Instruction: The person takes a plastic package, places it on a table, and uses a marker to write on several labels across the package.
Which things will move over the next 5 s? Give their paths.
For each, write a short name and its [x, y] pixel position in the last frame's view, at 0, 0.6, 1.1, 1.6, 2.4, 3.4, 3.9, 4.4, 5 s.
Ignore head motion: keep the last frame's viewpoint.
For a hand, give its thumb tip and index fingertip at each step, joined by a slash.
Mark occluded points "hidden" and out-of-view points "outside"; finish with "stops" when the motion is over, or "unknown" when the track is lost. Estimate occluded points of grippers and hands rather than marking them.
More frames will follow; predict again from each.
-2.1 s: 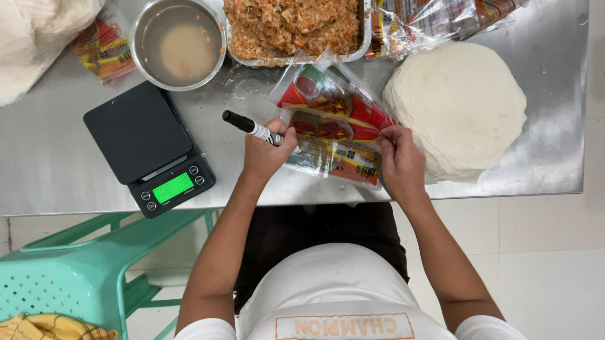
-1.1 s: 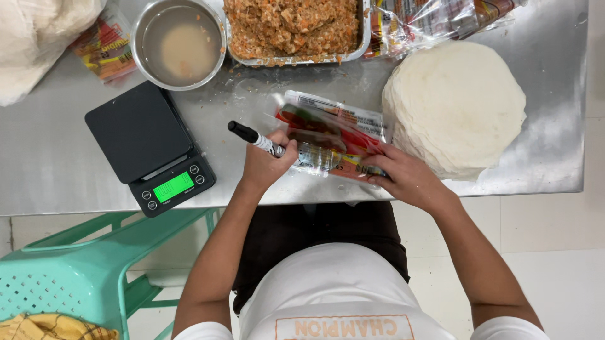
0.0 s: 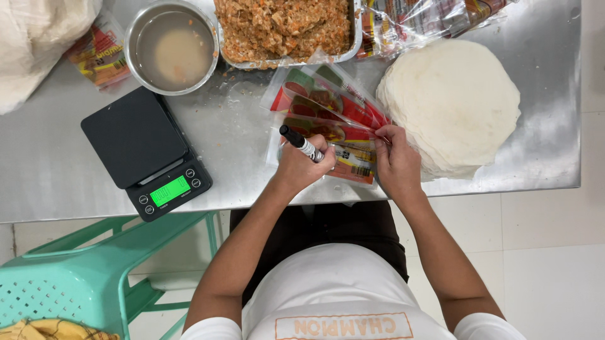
black and white marker: [309, 150] [310, 146] [249, 135] [251, 136] [262, 148] [304, 150] [306, 149] [309, 150] [247, 135]
stack of printed plastic packages: [329, 125] [328, 124] [328, 125] [328, 125] [327, 137] [332, 117] stops
black marker cap: [292, 136] [293, 130] [223, 125] [224, 125] [240, 138] [286, 137] [289, 137] [291, 137] [220, 125]
left hand: [333, 149]/[324, 154] [334, 150]/[326, 153] [284, 131]/[280, 142] [286, 133]/[281, 144] [291, 146]/[284, 156] [330, 150]/[321, 157] [332, 149]/[322, 155] [335, 150]/[327, 156] [283, 129]/[277, 141]
right hand: [379, 139]/[380, 133] [379, 140]/[381, 133] [380, 140]/[382, 132] [381, 140]/[383, 133] [365, 173]/[359, 163] [384, 136]/[385, 127] stops

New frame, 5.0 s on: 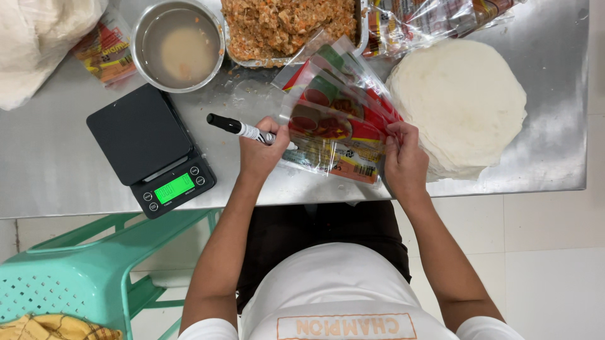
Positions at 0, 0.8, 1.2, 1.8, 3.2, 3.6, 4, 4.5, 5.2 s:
black and white marker: [251, 133] [256, 136] [257, 144] [286, 164] [314, 149] [256, 135] [257, 135] [255, 134] [263, 141]
stack of printed plastic packages: [337, 115] [336, 115] [336, 117] [336, 116] [342, 111] [340, 113] [340, 113] [341, 112] [334, 131]
black marker cap: [224, 123] [232, 126] [232, 134] [258, 159] [297, 137] [229, 124] [231, 125] [229, 124] [239, 129]
left hand: [287, 128]/[281, 139] [290, 132]/[284, 143] [291, 141]/[285, 151] [326, 160]/[315, 165] [342, 150]/[333, 154] [292, 130]/[287, 141] [291, 129]/[285, 141] [290, 129]/[285, 141] [296, 140]/[289, 149]
right hand: [392, 137]/[393, 128] [391, 138]/[394, 128] [383, 147]/[380, 148] [377, 151]/[377, 146] [392, 140]/[391, 135] [392, 140]/[392, 133] [393, 140]/[393, 134] [392, 140]/[393, 136] [376, 167]/[366, 157]

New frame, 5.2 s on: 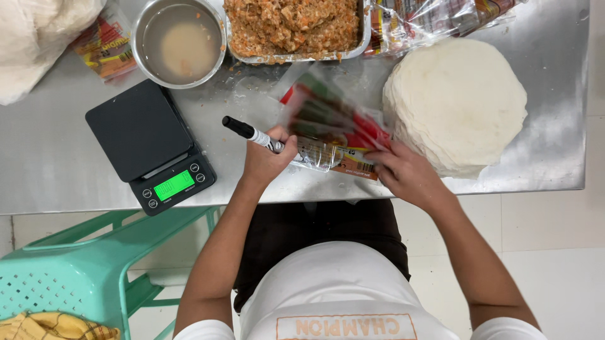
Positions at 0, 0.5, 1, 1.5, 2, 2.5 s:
black and white marker: [262, 139] [184, 152] [117, 188] [141, 158] [306, 145] [247, 146]
stack of printed plastic packages: [334, 129] [333, 134] [373, 54] outside outside outside
black marker cap: [238, 127] [124, 142] [25, 192] [73, 147] [312, 98] [353, 32]
left hand: [295, 138]/[288, 148] [242, 140]/[240, 154] [188, 163]/[194, 176] [202, 143]/[200, 162] [324, 149]/[306, 151] [263, 178]/[265, 144]
right hand: [375, 166]/[366, 156] [370, 177]/[367, 164] unknown

